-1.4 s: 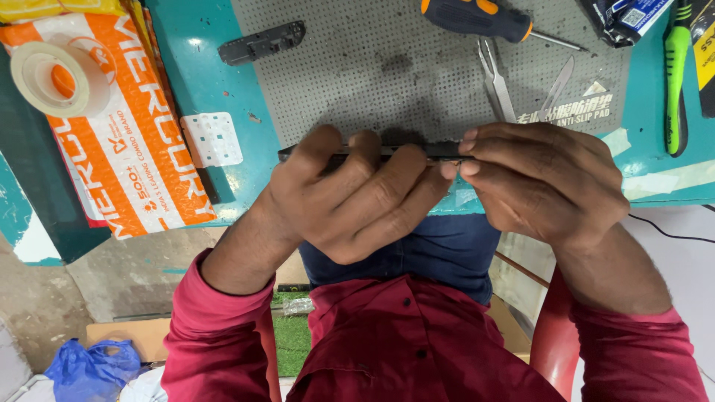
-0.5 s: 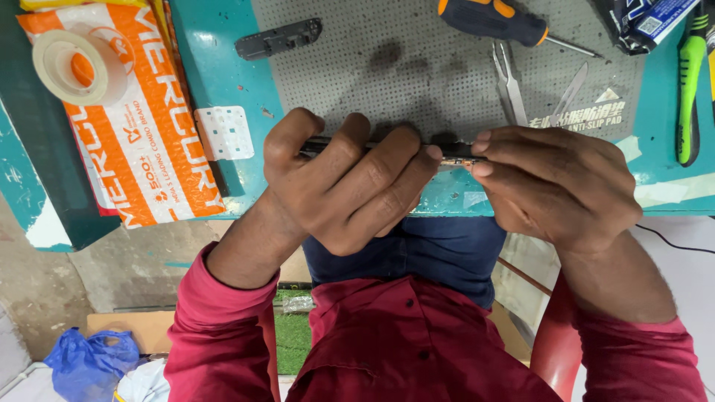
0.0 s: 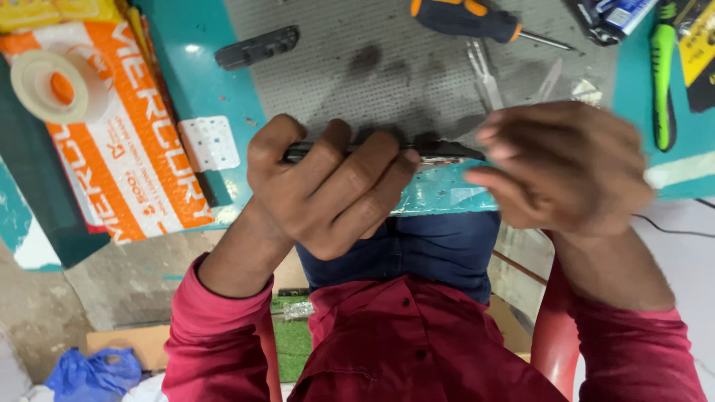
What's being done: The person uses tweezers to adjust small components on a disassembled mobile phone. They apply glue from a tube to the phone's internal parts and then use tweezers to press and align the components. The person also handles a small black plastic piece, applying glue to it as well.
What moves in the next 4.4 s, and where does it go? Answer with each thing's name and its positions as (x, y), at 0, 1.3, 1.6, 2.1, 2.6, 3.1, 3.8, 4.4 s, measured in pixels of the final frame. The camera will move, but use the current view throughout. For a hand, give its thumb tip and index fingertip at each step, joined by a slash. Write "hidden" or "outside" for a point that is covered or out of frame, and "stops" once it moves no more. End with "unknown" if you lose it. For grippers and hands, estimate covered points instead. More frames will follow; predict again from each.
disassembled mobile phone: (385, 153) (388, 221) (378, 217) (390, 198) (374, 177) (370, 178) (356, 179) (339, 166)
black and blue glue tube: (620, 16) hidden outside outside outside (415, 22) (424, 71) (589, 2)
small blue glue cap: hidden hidden (472, 84) (467, 108) (411, 112) (383, 139) (358, 131) (322, 109)
left hand: (384, 154)/(407, 147) (383, 170)/(382, 154) (358, 157)/(358, 139) (384, 161)/(371, 131) (424, 166)/(372, 129) (395, 145)/(356, 127) (363, 133)/(332, 117) (348, 116)/(308, 93)

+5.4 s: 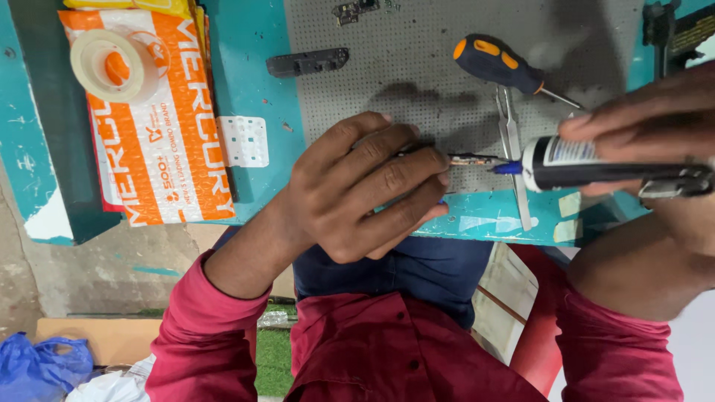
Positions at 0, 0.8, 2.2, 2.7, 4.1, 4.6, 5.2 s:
black and blue glue tube: (603, 164) (556, 187) (548, 187) (547, 187) (533, 178) (536, 177) (569, 189)
left hand: (440, 196)/(436, 175) (440, 196)/(416, 182) (442, 199)/(415, 182) (443, 199)/(412, 181) (441, 195)/(412, 184) (439, 197)/(411, 183) (439, 197)/(421, 183)
right hand: (597, 176)/(596, 142) (570, 206)/(558, 173) (586, 206)/(564, 171) (590, 208)/(546, 173) (561, 197)/(530, 162) (561, 198)/(536, 160) (573, 201)/(566, 172)

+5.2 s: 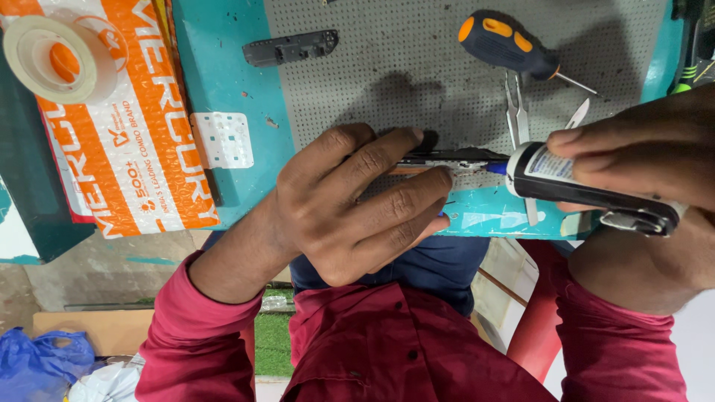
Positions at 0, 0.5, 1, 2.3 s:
right hand: (590, 197)/(584, 164) (600, 195)/(581, 160) (607, 209)/(574, 165) (597, 211)/(590, 159)

